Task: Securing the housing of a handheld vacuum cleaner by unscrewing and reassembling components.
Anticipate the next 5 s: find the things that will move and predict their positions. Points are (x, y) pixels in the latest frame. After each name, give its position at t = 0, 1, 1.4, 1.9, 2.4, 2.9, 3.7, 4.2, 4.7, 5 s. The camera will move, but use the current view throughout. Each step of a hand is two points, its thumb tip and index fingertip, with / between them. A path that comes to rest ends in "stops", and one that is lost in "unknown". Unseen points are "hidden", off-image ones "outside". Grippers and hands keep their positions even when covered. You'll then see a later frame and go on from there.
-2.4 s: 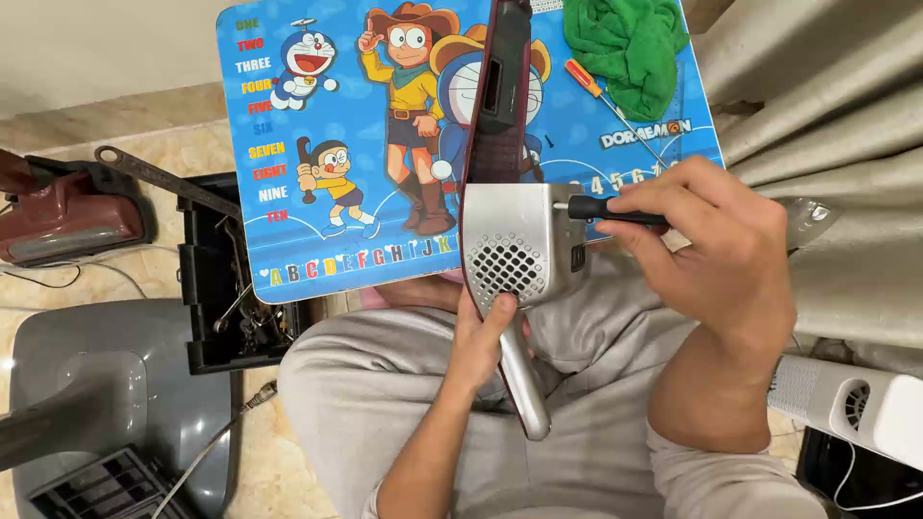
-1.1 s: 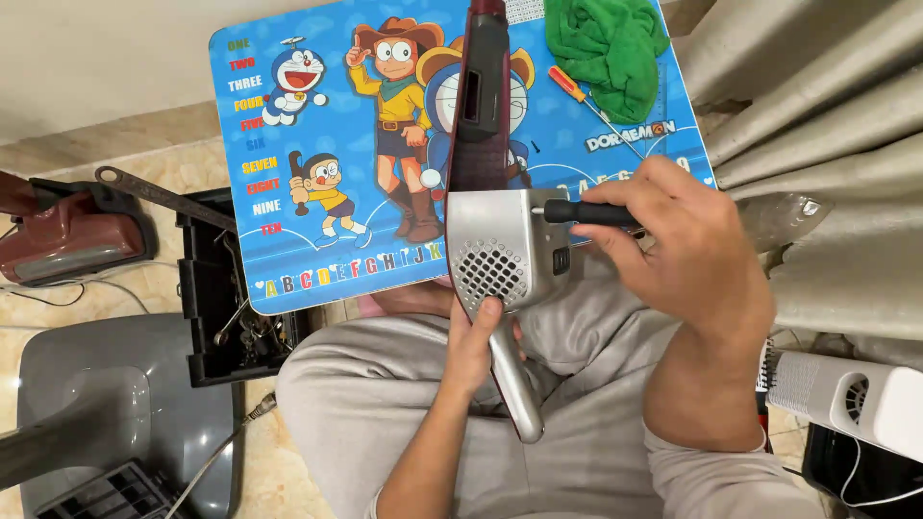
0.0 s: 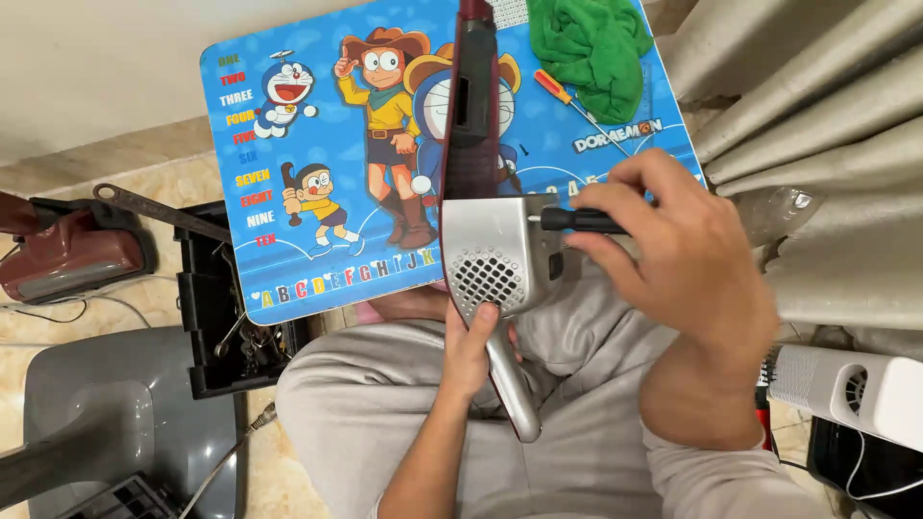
black-handled screwdriver: (583, 221) (576, 214) (573, 217) (576, 215) (577, 220) (578, 221) (581, 221) (615, 238) (566, 211) (556, 209)
left hand: (489, 310)/(491, 294) (490, 305)/(498, 294) (491, 310)/(497, 301) (490, 307)/(495, 293) (491, 310)/(490, 291) (493, 311)/(487, 289) (494, 311)/(486, 287) (503, 314)/(489, 271) (480, 300)/(487, 293) (470, 296)/(487, 301)
right hand: (572, 235)/(581, 203) (580, 224)/(574, 202) (561, 243)/(571, 200) (564, 224)/(583, 198) (576, 231)/(580, 212) (555, 239)/(574, 190) (561, 239)/(569, 200) (634, 288)/(640, 284) (605, 151)/(597, 224) (548, 220)/(546, 214)

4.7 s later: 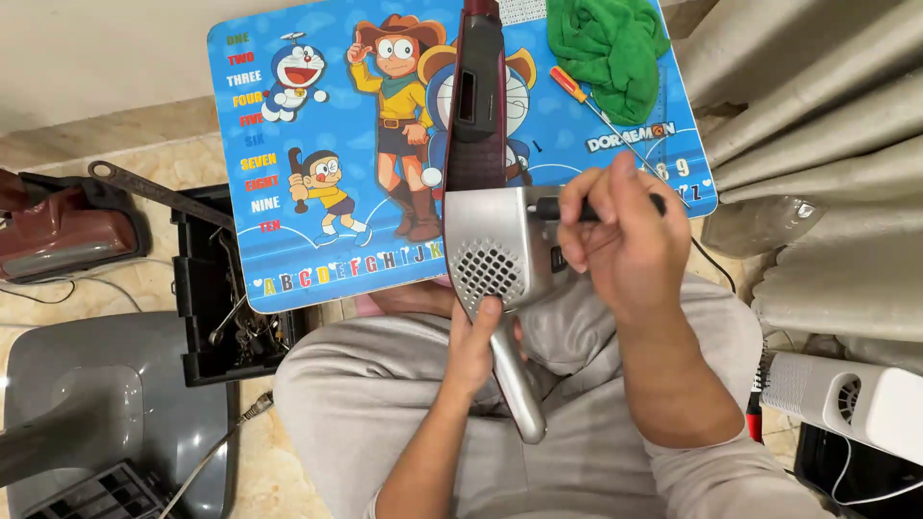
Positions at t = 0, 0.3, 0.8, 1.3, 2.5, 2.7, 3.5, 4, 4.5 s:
silver and maroon handheld vacuum cleaner: (489, 219) (490, 221) (481, 221) (478, 220) (469, 218) (480, 220) (487, 218) (473, 225) (470, 229)
black-handled screwdriver: (588, 209) (579, 206) (559, 195) (544, 190) (539, 189) (543, 194) (548, 191) (532, 204) (535, 195)
left hand: (489, 296)/(494, 290) (478, 291)/(494, 298) (466, 287)/(495, 309) (461, 288)/(505, 320) (441, 288)/(506, 331) (439, 277)/(496, 333) (442, 274)/(492, 322) (447, 291)/(509, 329) (463, 288)/(519, 329)
right hand: (632, 151)/(618, 224) (570, 217)/(567, 212) (530, 197)/(538, 181) (528, 204)/(569, 158) (529, 203)/(585, 175) (535, 204)/(584, 177) (539, 203)/(585, 173) (517, 215)/(557, 189) (521, 205)/(575, 176)

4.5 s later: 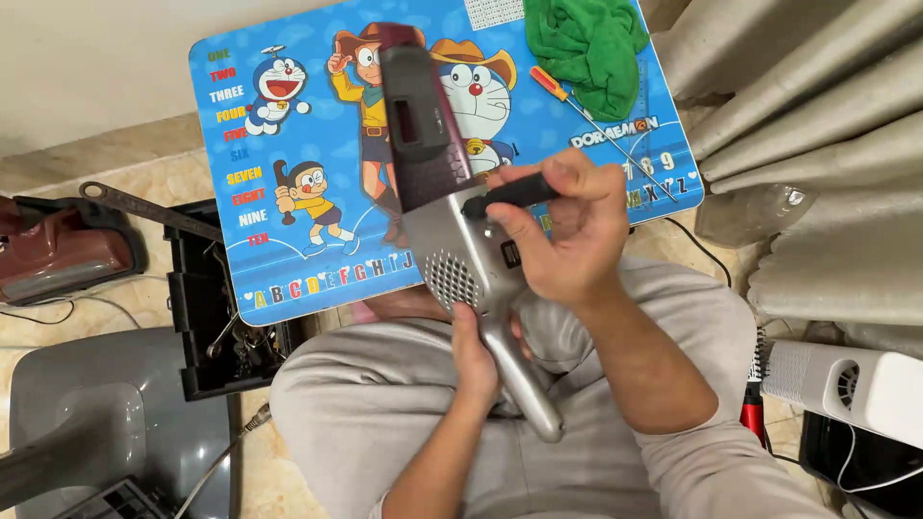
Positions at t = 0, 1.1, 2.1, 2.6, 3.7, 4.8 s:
left hand: (450, 290)/(509, 328) (425, 283)/(492, 336) (438, 292)/(512, 331) (439, 298)/(513, 331) (437, 295)/(506, 332) (446, 291)/(506, 335)
right hand: (497, 206)/(547, 173) (496, 208)/(540, 176) (487, 203)/(533, 167) (480, 213)/(525, 174) (498, 212)/(511, 167) (487, 206)/(518, 170)

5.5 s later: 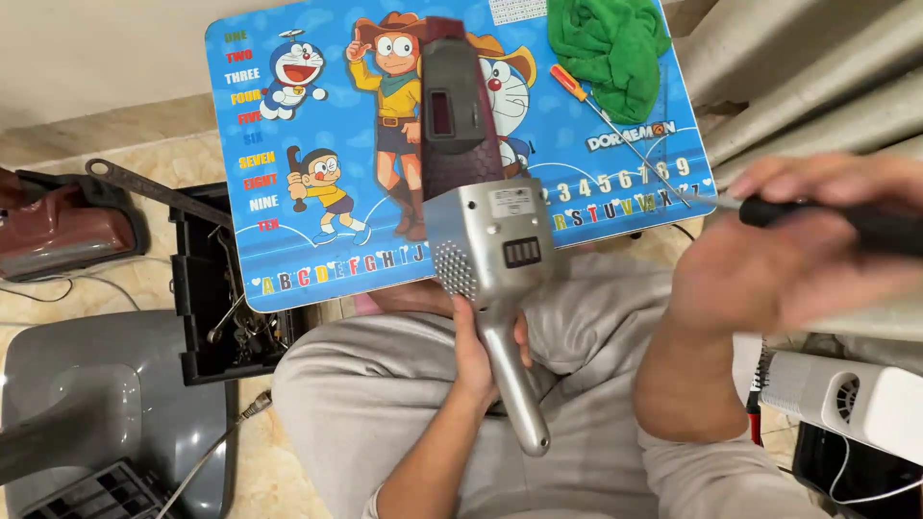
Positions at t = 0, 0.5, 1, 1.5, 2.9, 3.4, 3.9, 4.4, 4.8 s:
silver and maroon handheld vacuum cleaner: (483, 223) (470, 228) (467, 222) (476, 216) (470, 217) (470, 216) (469, 215) (455, 216) (451, 215)
black-handled screwdriver: (808, 218) (540, 165) (551, 161) (574, 268) (639, 283) (583, 267) (553, 279) (528, 272) (525, 274)
left hand: (451, 298)/(520, 304) (419, 295)/(499, 331) (420, 294)/(500, 300) (436, 302)/(518, 281) (438, 310)/(518, 282) (434, 311)/(511, 270) (430, 310)/(509, 276) (425, 314)/(502, 278) (422, 311)/(500, 280)
right hand: (834, 225)/(881, 200) (545, 174)/(532, 154) (565, 175)/(555, 156) (580, 289)/(550, 264) (620, 338)/(614, 282) (588, 294)/(576, 255) (566, 299)/(571, 269) (525, 302)/(537, 259) (529, 297)/(539, 271)

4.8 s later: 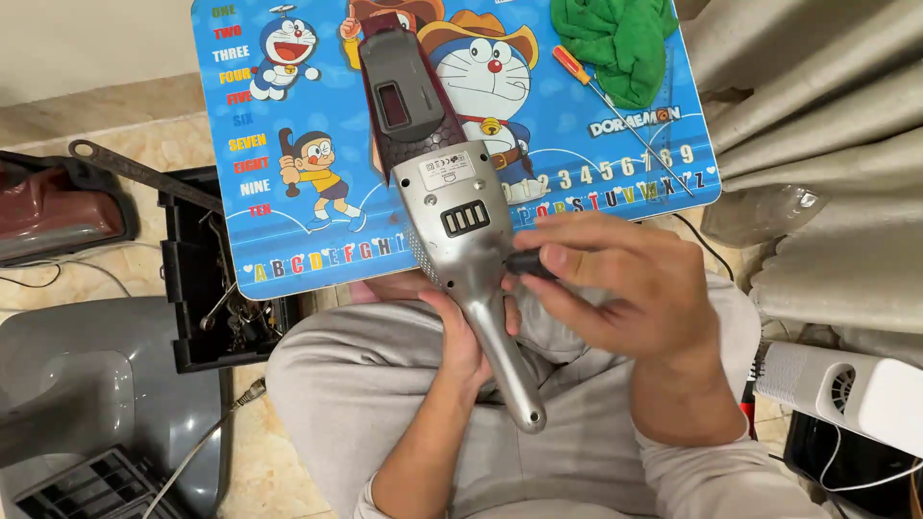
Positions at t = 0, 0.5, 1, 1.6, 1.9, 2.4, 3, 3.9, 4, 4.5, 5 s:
black-handled screwdriver: (528, 261) (525, 259) (528, 257) (524, 256) (523, 255) (525, 253) (532, 242) (520, 253) (530, 243) (520, 254) (454, 264)
left hand: (418, 297)/(497, 267) (416, 298)/(498, 274) (413, 297)/(497, 273) (412, 293)/(498, 284) (413, 293)/(492, 276) (413, 289)/(489, 261) (412, 289)/(486, 255) (411, 283)/(492, 279) (413, 284)/(481, 254) (411, 284)/(494, 284) (413, 277)/(468, 252)
right hand: (532, 284)/(544, 258) (509, 285)/(538, 259) (511, 278)/(542, 263) (502, 281)/(550, 271) (502, 284)/(552, 270) (519, 278)/(552, 264) (504, 263)/(559, 254) (504, 277)/(555, 272) (501, 265)/(562, 254) (514, 281)/(550, 267) (492, 285)/(474, 276)

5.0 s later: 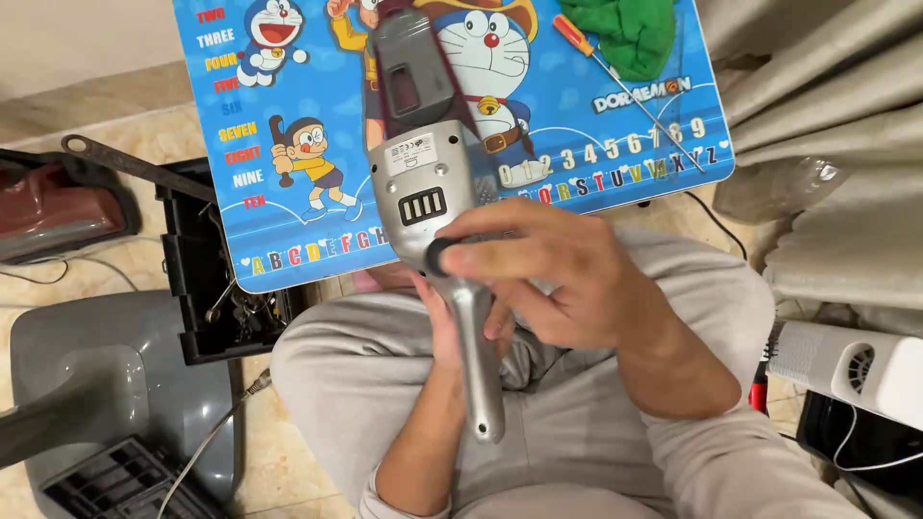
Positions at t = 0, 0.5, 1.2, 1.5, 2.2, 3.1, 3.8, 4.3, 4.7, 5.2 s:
silver and maroon handheld vacuum cleaner: (430, 186) (458, 191) (459, 190) (466, 189) (451, 179) (451, 178) (448, 176) (443, 174) stops
black-handled screwdriver: (443, 255) (464, 248) (487, 259) (497, 237) (535, 228) (538, 223) (542, 218) (530, 224) stops
left hand: (410, 267)/(465, 241) (425, 268)/(488, 244) (423, 270)/(495, 250) (427, 267)/(496, 253) (419, 265)/(495, 263) (420, 267)/(502, 273) (418, 265)/(495, 266) (414, 267)/(496, 273) stops
right hand: (485, 276)/(463, 268) (480, 276)/(477, 257) (492, 305)/(501, 258) (489, 268)/(486, 262) (509, 250)/(560, 222) (502, 235)/(572, 227) (507, 235)/(581, 223) (505, 236)/(559, 229) (499, 236)/(564, 232) (504, 245)/(569, 225)

